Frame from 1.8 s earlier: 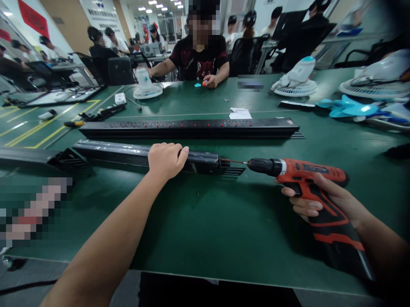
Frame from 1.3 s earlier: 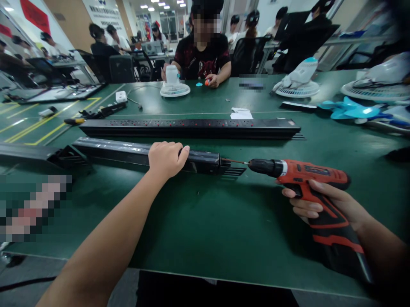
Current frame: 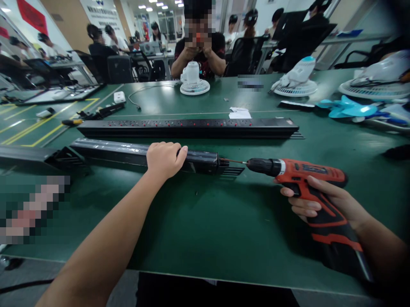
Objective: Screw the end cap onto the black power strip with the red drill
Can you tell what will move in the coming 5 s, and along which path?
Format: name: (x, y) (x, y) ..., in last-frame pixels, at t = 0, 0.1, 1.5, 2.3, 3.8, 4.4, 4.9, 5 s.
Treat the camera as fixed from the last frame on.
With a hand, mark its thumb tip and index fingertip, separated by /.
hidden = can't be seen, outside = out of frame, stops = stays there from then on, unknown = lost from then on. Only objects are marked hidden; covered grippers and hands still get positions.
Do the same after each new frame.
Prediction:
right hand: (302, 178)/(289, 190) (302, 179)/(292, 191) (303, 183)/(292, 195) (304, 185)/(294, 195) (307, 182)/(280, 192) (310, 184)/(295, 195) (319, 184)/(297, 190) (321, 182)/(297, 194)

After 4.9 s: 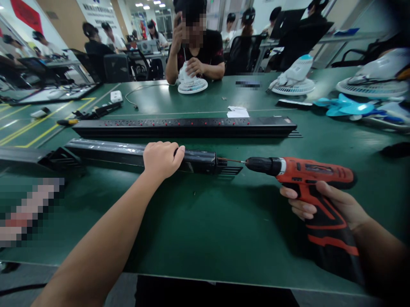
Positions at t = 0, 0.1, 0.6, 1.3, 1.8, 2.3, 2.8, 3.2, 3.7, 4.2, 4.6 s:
right hand: (317, 183)/(295, 189) (319, 181)/(295, 193) (299, 182)/(294, 190) stops

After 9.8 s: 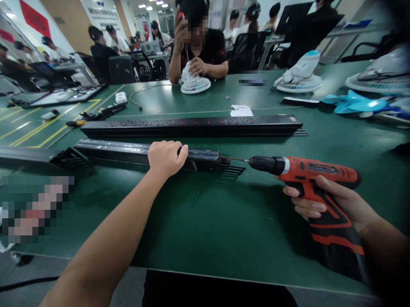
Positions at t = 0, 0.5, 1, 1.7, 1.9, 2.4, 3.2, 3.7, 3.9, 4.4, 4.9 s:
right hand: (313, 180)/(293, 186) (308, 183)/(296, 195) (308, 183)/(295, 193) (306, 182)/(297, 191) (305, 182)/(297, 191) (305, 181)/(297, 192) (305, 183)/(297, 189) (304, 182)/(295, 188) (305, 183)/(295, 188) (305, 184)/(295, 185) (306, 184)/(294, 183)

